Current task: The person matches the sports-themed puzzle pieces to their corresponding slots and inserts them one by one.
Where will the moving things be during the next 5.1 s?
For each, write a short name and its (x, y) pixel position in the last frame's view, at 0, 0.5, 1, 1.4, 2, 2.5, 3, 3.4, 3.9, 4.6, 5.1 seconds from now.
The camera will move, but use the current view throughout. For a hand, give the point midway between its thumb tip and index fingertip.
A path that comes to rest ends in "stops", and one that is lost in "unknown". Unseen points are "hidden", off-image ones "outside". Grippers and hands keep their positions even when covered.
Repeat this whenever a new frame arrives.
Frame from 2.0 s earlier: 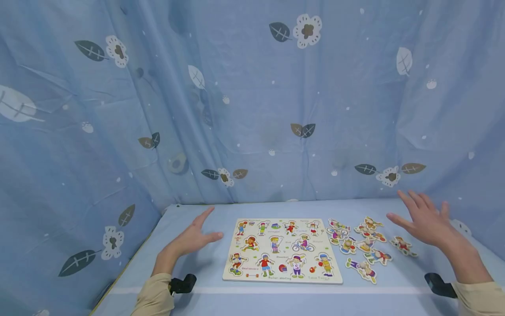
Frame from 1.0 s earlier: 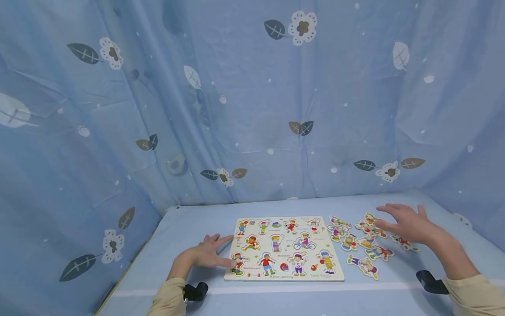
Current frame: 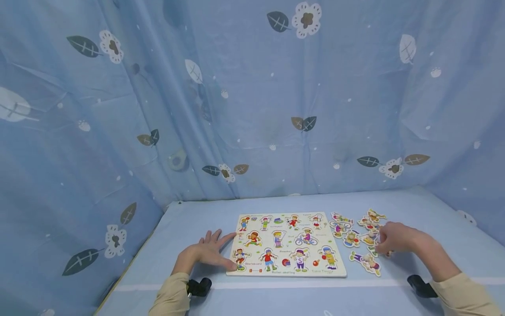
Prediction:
roller-skating child puzzle piece: (381, 250) (380, 249) (379, 248) (368, 230) (359, 228) (331, 231) (290, 242) (272, 256) (269, 257) stops
right hand: (377, 248) (378, 248) (379, 247) (367, 235) (353, 234) (325, 236) (285, 245) (269, 254) (267, 257) stops

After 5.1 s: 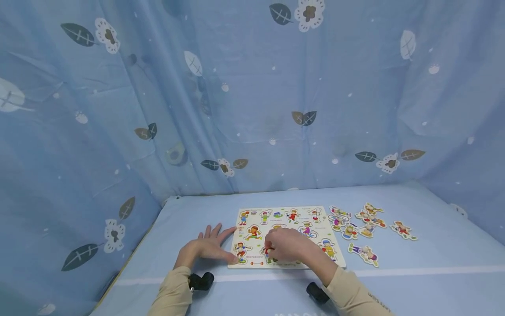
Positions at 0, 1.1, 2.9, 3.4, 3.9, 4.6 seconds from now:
soccer player puzzle piece: (403, 231) hidden (403, 229) (401, 226) (400, 224) (361, 206)
right hand: (267, 254) (344, 187) (399, 229) unknown

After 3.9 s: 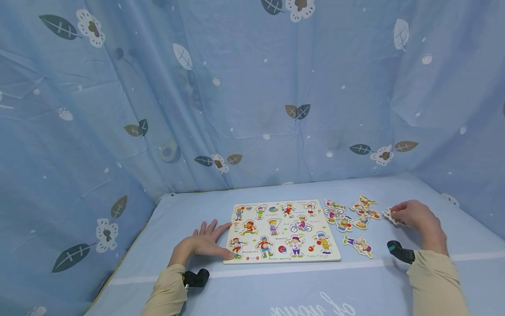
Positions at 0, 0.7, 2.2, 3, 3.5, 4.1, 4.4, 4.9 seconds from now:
soccer player puzzle piece: (394, 216) (355, 200) (294, 195) (291, 209) stops
right hand: (393, 216) (351, 197) (290, 193) (292, 216) (288, 215) (287, 212) (289, 215) (287, 205)

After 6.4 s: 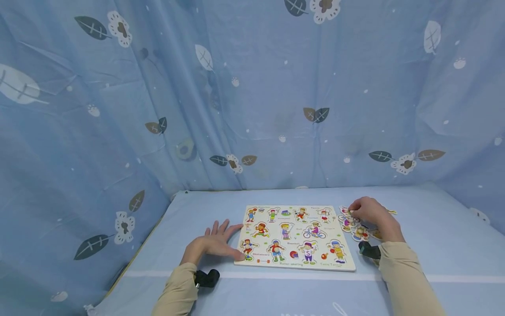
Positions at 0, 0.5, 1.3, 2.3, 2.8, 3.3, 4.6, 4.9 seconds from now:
golfer puzzle piece: (348, 211) (349, 208) (335, 198) (285, 194) (273, 213) stops
right hand: (351, 215) (351, 212) (331, 201) (282, 196) (271, 212) (271, 219) (268, 218) (267, 215)

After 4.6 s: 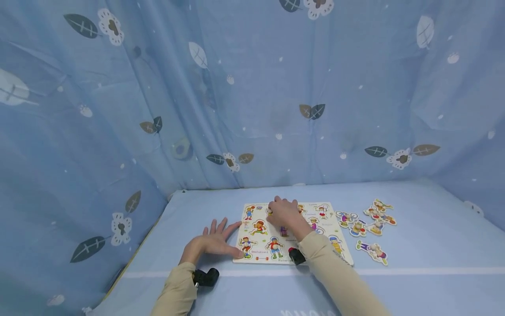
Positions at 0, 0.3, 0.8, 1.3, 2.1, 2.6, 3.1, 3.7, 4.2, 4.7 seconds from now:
cyclist puzzle piece: (346, 219) (346, 219) (346, 219) (346, 219) (346, 218) (345, 217) (345, 213) (339, 213) (335, 217) (314, 226)
right hand: (266, 216) (265, 213) (284, 213) (328, 205) (344, 219) (343, 219) (344, 215) (341, 215) (333, 215) (319, 223)

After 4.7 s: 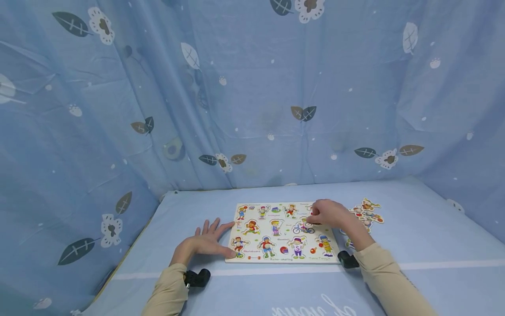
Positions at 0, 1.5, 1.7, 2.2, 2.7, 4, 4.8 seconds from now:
child with red ball puzzle piece: (368, 215) (368, 215) (368, 215) (368, 215) (368, 215) (361, 213) (358, 210)
right hand: (310, 222) (305, 232) (300, 230) (301, 218) (349, 193) (356, 213) (355, 209)

